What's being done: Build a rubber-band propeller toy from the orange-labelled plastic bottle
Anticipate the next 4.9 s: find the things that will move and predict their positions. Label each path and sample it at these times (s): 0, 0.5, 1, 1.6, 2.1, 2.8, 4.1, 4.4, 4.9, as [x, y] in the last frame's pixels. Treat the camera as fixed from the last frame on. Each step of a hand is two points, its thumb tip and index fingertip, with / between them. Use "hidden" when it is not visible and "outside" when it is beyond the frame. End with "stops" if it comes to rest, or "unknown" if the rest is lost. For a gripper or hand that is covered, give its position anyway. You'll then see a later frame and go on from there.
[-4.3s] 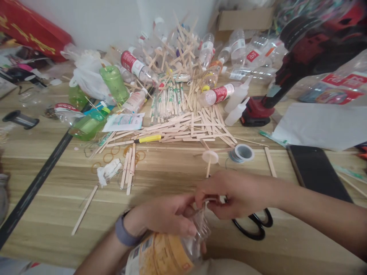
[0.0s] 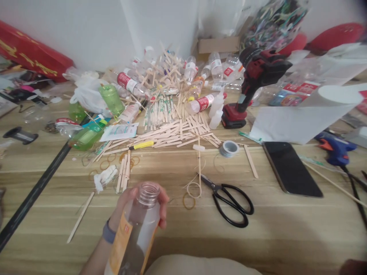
orange-labelled clear plastic bottle: [135, 233] [137, 229] [137, 220] [143, 226] [137, 242] [141, 249] [161, 237] stops
long bamboo skewer: hidden hidden hidden hidden [294, 158] [252, 213] [253, 191] [232, 180] [233, 186]
left hand: [137, 188]/[164, 200] [137, 189]/[163, 203] [131, 196]/[154, 205] [145, 188]/[167, 203] [143, 194]/[170, 211] [157, 187]/[190, 204] [185, 190]/[186, 196] [178, 184]/[181, 190] [181, 188]/[183, 195]

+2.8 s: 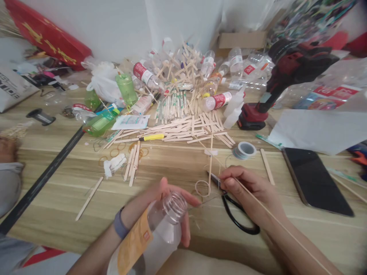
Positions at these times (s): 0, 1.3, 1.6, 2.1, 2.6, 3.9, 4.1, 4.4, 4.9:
orange-labelled clear plastic bottle: [148, 238] [168, 229] stops
long bamboo skewer: [275, 221] [279, 197] [254, 182] [253, 188] [260, 181] [260, 187] stops
left hand: [168, 179]/[201, 202] [195, 187]/[195, 193] [189, 179]/[191, 186] [192, 184]/[193, 191] [195, 187]/[192, 194] [192, 187]/[191, 191] stops
right hand: [222, 178]/[220, 180] [262, 173]/[227, 166] [276, 170]/[265, 203] [223, 184]/[215, 183] [231, 187]/[218, 182] [240, 184]/[228, 195] stops

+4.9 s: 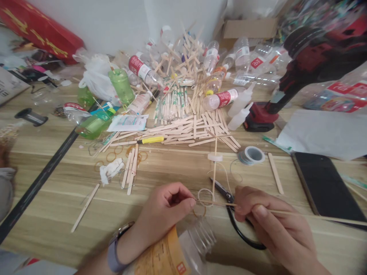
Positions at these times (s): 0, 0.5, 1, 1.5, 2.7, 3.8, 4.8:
long bamboo skewer: [275, 212] [275, 212] [276, 213] [275, 212] [275, 213] [272, 226] [223, 235]
left hand: [195, 202]/[193, 206] [194, 201]/[193, 206] [195, 202]/[194, 207] [194, 202]/[193, 207] [195, 202]/[194, 207] [194, 200]/[193, 204] [186, 187]/[188, 183]
right hand: [254, 207]/[239, 217] [255, 207]/[239, 218] [258, 211]/[242, 222] [254, 208]/[240, 219] [257, 211]/[242, 223] [242, 217]/[231, 228] [198, 210]/[180, 200]

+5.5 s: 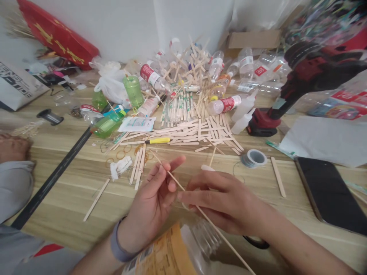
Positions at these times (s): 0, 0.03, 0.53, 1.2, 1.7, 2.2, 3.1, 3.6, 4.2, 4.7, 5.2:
orange-labelled clear plastic bottle: [172, 252] [172, 252] [172, 252] [172, 252] [172, 252] [162, 244] [146, 232] [156, 233] [161, 235] [154, 270] [191, 221]
long bamboo skewer: [204, 214] [205, 212] [220, 209] [217, 207] [234, 190] [261, 170] [226, 173] [226, 168] [226, 165] [229, 184] [237, 183]
right hand: [194, 201]/[180, 202] [193, 202]/[180, 203] [178, 204]/[176, 203] [181, 200]/[179, 206] [198, 182]/[199, 188] [233, 167]/[233, 172] [219, 176]/[223, 181] [201, 187]/[206, 193] [197, 189]/[205, 192] [201, 207]/[204, 209] [221, 193]/[223, 195]

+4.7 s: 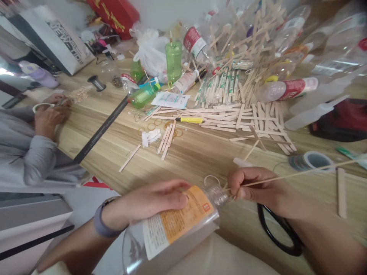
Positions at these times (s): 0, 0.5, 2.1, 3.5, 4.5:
orange-labelled clear plastic bottle: [174, 225] [213, 200] hidden [189, 199] [189, 199]
long bamboo skewer: [281, 178] [290, 179] [267, 176] [266, 179] hidden
left hand: [192, 198]/[197, 193] [223, 224]/[216, 172] unknown
right hand: [234, 191]/[235, 195] [263, 185]/[262, 188] [243, 176]/[239, 179] [252, 175]/[239, 176] [244, 149]/[233, 149]

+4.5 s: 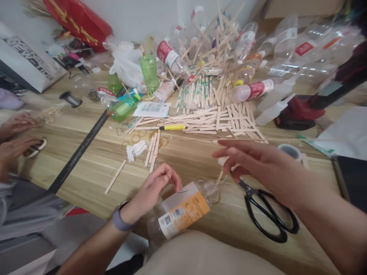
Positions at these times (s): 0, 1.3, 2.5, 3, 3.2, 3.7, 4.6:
orange-labelled clear plastic bottle: [181, 211] [181, 211] [185, 187] [196, 214] [196, 213] [197, 209] [210, 190]
wooden propeller shaft with white bottle cap: [224, 162] [219, 155] [230, 151] [256, 137] [262, 132] [270, 127] [239, 145]
left hand: [171, 174]/[168, 182] [182, 184]/[177, 194] [189, 197]/[182, 174] [206, 228]/[201, 188] [207, 226]/[202, 186] [207, 220]/[202, 183] [222, 209]/[207, 173]
right hand: [221, 154]/[214, 153] [234, 160]/[216, 152] [230, 142]/[238, 142] [261, 123]/[265, 125] [274, 113]/[275, 122] [285, 102]/[283, 114] [245, 125]/[238, 136]

